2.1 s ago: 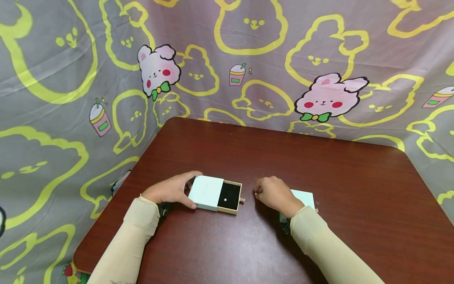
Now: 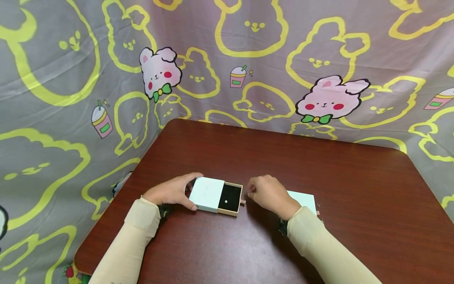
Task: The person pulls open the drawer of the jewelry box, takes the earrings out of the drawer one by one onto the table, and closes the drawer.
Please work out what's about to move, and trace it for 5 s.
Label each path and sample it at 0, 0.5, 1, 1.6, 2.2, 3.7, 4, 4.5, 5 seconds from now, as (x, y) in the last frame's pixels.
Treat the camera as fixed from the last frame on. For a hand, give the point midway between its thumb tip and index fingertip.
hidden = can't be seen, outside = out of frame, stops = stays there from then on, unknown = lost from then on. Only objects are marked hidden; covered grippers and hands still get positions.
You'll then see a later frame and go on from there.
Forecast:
right hand: (248, 192) (246, 193) (244, 192) (241, 191) (238, 192) (231, 195) (230, 196) (227, 196) (225, 197)

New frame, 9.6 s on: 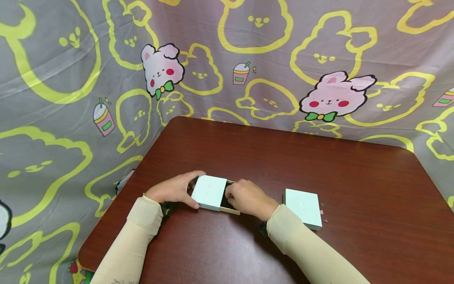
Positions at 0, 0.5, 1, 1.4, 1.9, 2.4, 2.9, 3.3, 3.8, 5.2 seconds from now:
right hand: (229, 202) (230, 201) (229, 201) (230, 201) (231, 200) (234, 199) (236, 199) (237, 199) (238, 198) (244, 199)

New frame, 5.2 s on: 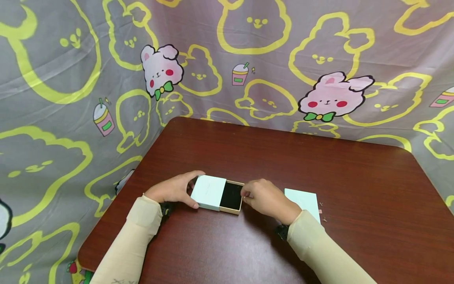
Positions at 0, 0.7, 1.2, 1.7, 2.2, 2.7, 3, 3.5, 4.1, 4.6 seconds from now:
right hand: (243, 199) (247, 201) (249, 202) (252, 203) (252, 203) (253, 202) (254, 202) stops

